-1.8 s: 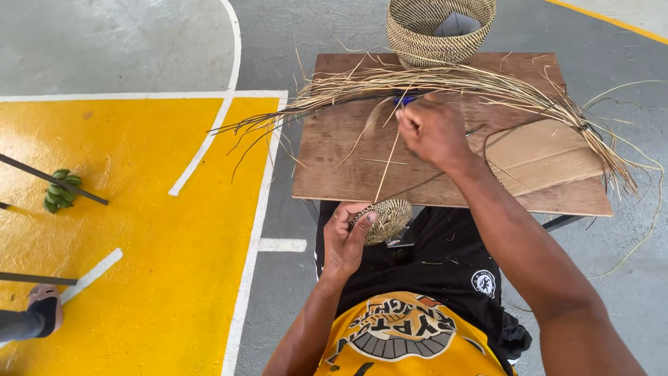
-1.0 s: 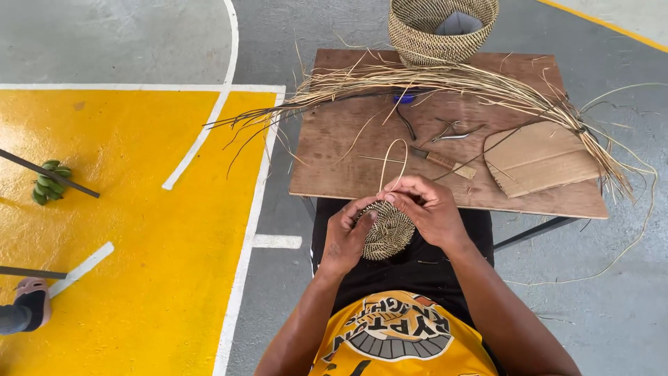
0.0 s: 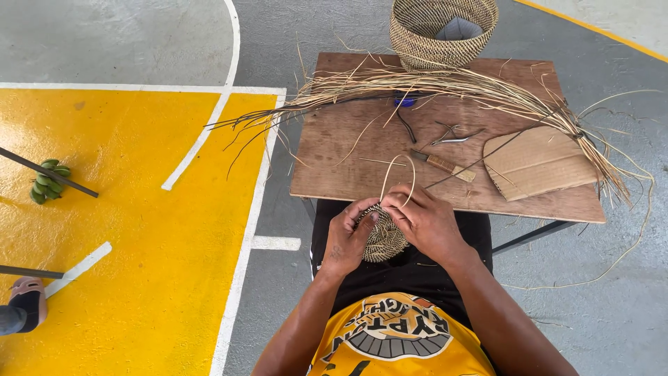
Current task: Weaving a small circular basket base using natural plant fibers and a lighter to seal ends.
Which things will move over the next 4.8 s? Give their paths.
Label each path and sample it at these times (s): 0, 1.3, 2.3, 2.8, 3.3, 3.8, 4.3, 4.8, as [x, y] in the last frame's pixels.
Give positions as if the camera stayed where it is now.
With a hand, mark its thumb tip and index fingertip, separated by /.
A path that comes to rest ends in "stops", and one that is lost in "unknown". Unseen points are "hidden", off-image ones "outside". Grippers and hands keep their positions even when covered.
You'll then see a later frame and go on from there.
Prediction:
small round woven basket base: [382, 234] [374, 220] [377, 211] [375, 211] [379, 210] [373, 218] [375, 216] [377, 223]
blue-handled awl: hidden hidden [392, 225] [396, 251] [407, 249] [376, 191] [451, 157] [418, 202]
pale weaving fiber strand: [402, 156] [406, 159] [402, 154] [414, 168] [423, 170] [366, 200] [406, 153] [398, 138]
dark weaving fiber strand: [470, 165] [482, 171] [467, 155] [463, 146] [469, 149] [478, 148] [472, 152] [466, 156]
left hand: [377, 214]/[380, 201] [375, 219]/[377, 205] [377, 212]/[375, 201] [375, 215]/[374, 200] [377, 216]/[377, 201] [369, 214]/[370, 203] [367, 210]/[366, 202] [370, 211]/[371, 198]
right hand: [384, 213]/[386, 202] [387, 222]/[389, 213] [397, 233]/[388, 212] [396, 238]/[387, 214] [404, 235]/[390, 210] [372, 183]/[373, 175] [442, 122]/[436, 121] [390, 200]/[388, 193]

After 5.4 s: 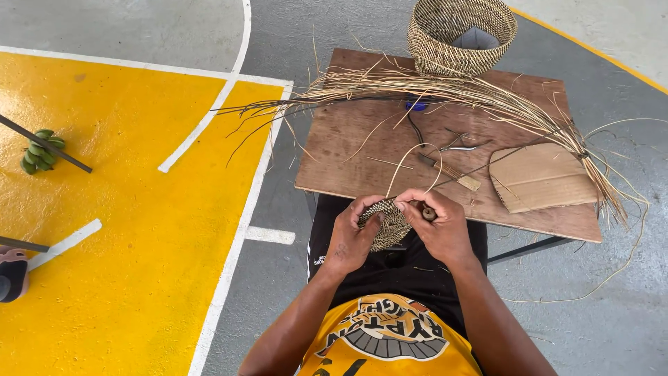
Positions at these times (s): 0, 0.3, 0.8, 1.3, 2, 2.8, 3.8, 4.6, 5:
blue-handled awl: [428, 214] [422, 215] [408, 218] [424, 194] [433, 169] [420, 188] [438, 218] [439, 229] [436, 229]
pale weaving fiber strand: [426, 145] [426, 149] [419, 160] [439, 222] [412, 254] [403, 269] [392, 215] [411, 273] [412, 263]
dark weaving fiber strand: [480, 168] [481, 169] [483, 168] [508, 184] [502, 185] [508, 195] [473, 175] [451, 163] [469, 157]
left hand: [381, 215]/[384, 200] [381, 218]/[386, 199] [382, 218]/[386, 197] [382, 222]/[392, 203] [382, 224]/[390, 208] [381, 236]/[394, 219] [374, 221]/[372, 212] [386, 234]/[387, 225] [384, 230]/[384, 220]
right hand: [400, 208]/[400, 199] [396, 210]/[397, 199] [391, 212]/[393, 203] [405, 205]/[393, 196] [411, 183]/[408, 180] [409, 197]/[405, 193] [412, 213]/[412, 200] [431, 198]/[414, 201] [424, 202]/[412, 194]

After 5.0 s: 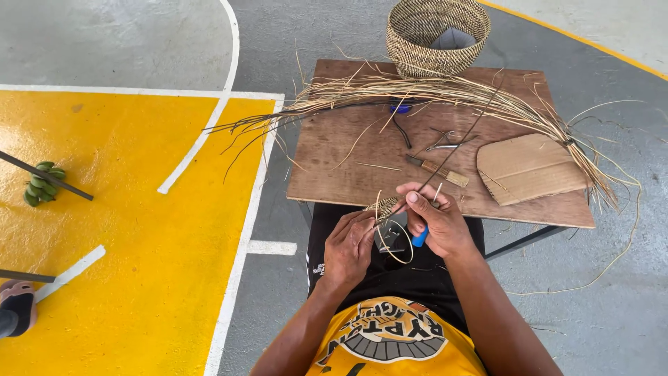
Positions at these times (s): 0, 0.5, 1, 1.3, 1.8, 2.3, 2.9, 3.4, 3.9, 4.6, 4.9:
small round woven basket base: [380, 211] [362, 220] [365, 216] [366, 215] [363, 220] [372, 208] [372, 213] [375, 215] [376, 222] stops
blue-handled awl: [427, 223] [449, 196] [391, 190] [397, 179] [394, 179] [391, 180] [387, 191] [391, 161] [429, 206] [410, 203] [403, 208]
pale weaving fiber strand: [404, 258] [394, 236] [370, 217] [374, 198] [373, 197] [372, 193] [360, 197] [371, 158] [389, 141] [396, 145] [399, 149]
dark weaving fiber strand: [454, 149] [443, 143] [452, 142] [455, 136] [443, 143] [452, 143] [463, 142] [463, 132] [450, 136] stops
left hand: [375, 228]/[373, 217] [368, 219]/[365, 209] [366, 218]/[363, 209] [369, 217]/[367, 208] [368, 219]/[365, 212] [368, 212]/[367, 205] [369, 216]/[370, 209] [370, 219]/[370, 210] [364, 210]/[364, 199] stops
right hand: [413, 197]/[402, 190] [424, 184]/[422, 185] [365, 195]/[371, 185] [380, 177]/[381, 174] [363, 197]/[382, 196] [385, 180]/[378, 178] [367, 186]/[387, 188] [375, 155]/[392, 158] [399, 201]/[405, 183] [382, 198]/[386, 185] [378, 204]/[378, 193]

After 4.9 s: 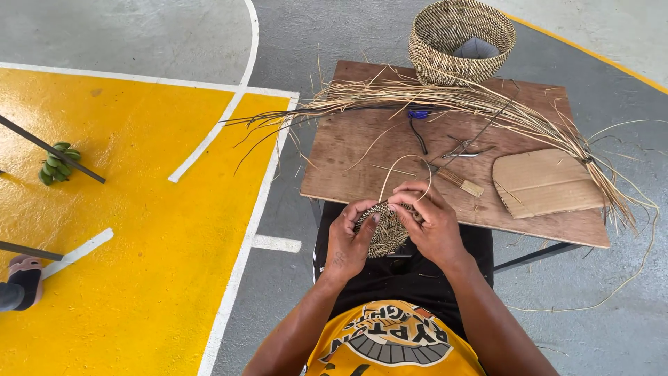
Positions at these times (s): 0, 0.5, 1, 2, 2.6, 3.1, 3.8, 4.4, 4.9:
blue-handled awl: [415, 215] [414, 218] [411, 219] [407, 221] [421, 207] [432, 197] [419, 171] [410, 205] [410, 224]
pale weaving fiber strand: [415, 157] [417, 158] [415, 162] [419, 166] [412, 174] [411, 253] [426, 257] [433, 256] [427, 280]
dark weaving fiber strand: [464, 148] [464, 146] [461, 149] [458, 144] [455, 147] [473, 153] [490, 167] [502, 176] [510, 174]
left hand: [377, 215]/[378, 205] [378, 214]/[378, 204] [378, 214]/[378, 203] [377, 218]/[374, 203] [377, 218]/[377, 206] [373, 223]/[370, 215] [384, 238]/[380, 230] [389, 243]/[384, 236] [388, 244]/[383, 236]
right hand: [391, 210]/[392, 200] [389, 213]/[390, 201] [386, 213]/[389, 203] [386, 216]/[388, 206] [385, 220]/[386, 210] [410, 194]/[409, 186] [406, 177]/[407, 176] [402, 215]/[407, 207] [399, 238]/[398, 234]

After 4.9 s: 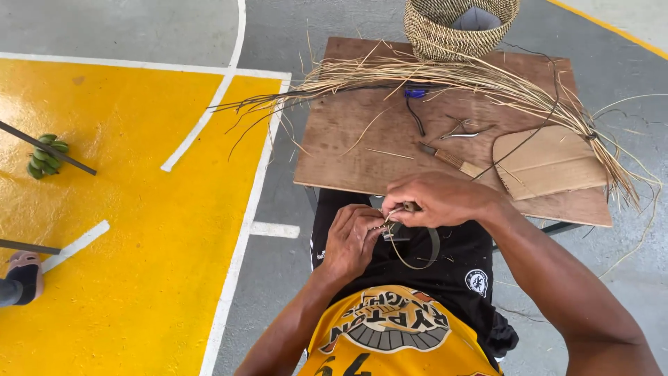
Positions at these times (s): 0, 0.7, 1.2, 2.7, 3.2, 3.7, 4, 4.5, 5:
small round woven basket base: [382, 227] [382, 223] [383, 225] [376, 216] stops
blue-handled awl: [408, 207] [427, 174] [420, 200] [393, 197] [396, 196] [415, 119] [456, 152] [397, 231] [400, 245]
pale weaving fiber strand: [426, 263] [397, 199] [382, 182] [382, 230] [385, 203] [398, 152] [377, 121] [370, 128] [399, 138]
dark weaving fiber strand: [511, 151] [506, 151] [495, 142] [473, 129] [469, 132] [485, 122] [438, 135] [445, 132] [453, 134]
left hand: [386, 228]/[381, 220] [382, 222]/[377, 214] [372, 216]/[370, 209] [373, 215]/[377, 205] [373, 213]/[377, 203] [375, 214]/[377, 208] [361, 202]/[360, 201] [363, 204]/[362, 201] [372, 211]/[373, 204]
right hand: [397, 222]/[396, 217] [414, 178]/[416, 168] [397, 206]/[399, 195] [380, 193]/[394, 192] [380, 189]/[387, 185] [404, 111]/[427, 121] [437, 156]/[452, 110] [386, 235]/[380, 201] [397, 221]/[383, 211]

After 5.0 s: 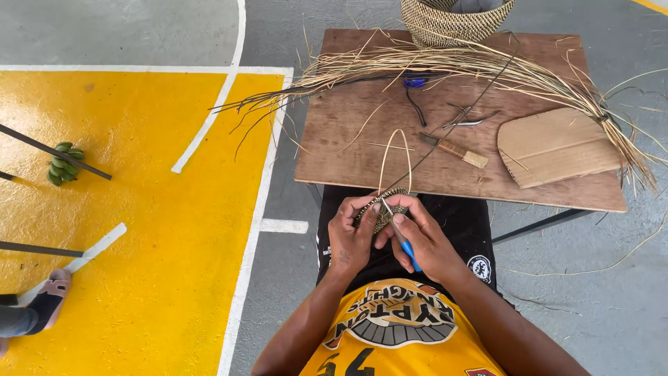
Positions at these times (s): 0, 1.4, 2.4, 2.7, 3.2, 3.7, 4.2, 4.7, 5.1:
small round woven basket base: [380, 209] [373, 206] [375, 207] [369, 209] [370, 204] [369, 205] [370, 200] [369, 203] [361, 203]
blue-handled awl: [403, 240] [392, 232] [396, 236] [395, 237] [399, 235] stops
pale weaving fiber strand: [399, 132] [377, 146] [388, 160] [409, 176] [412, 174] [402, 173] [426, 183] [391, 170] [367, 159]
dark weaving fiber strand: [454, 125] [442, 116] [441, 116] [439, 116] [435, 115] [432, 123] [433, 122] [430, 120] [417, 128]
left hand: [374, 207]/[375, 200] [369, 207]/[367, 195] [370, 207]/[369, 196] [370, 207]/[370, 196] [368, 209]/[366, 195] [367, 208]/[366, 195] [368, 207]/[368, 194] [366, 208]/[365, 195] [356, 204]/[356, 195]
right hand: [398, 217]/[384, 206] [389, 222]/[380, 203] [392, 218]/[380, 199] [392, 220]/[381, 201] [394, 215]/[381, 196] [393, 216]/[381, 198] [395, 212]/[382, 195] [393, 210]/[381, 194] [396, 211]/[381, 189]

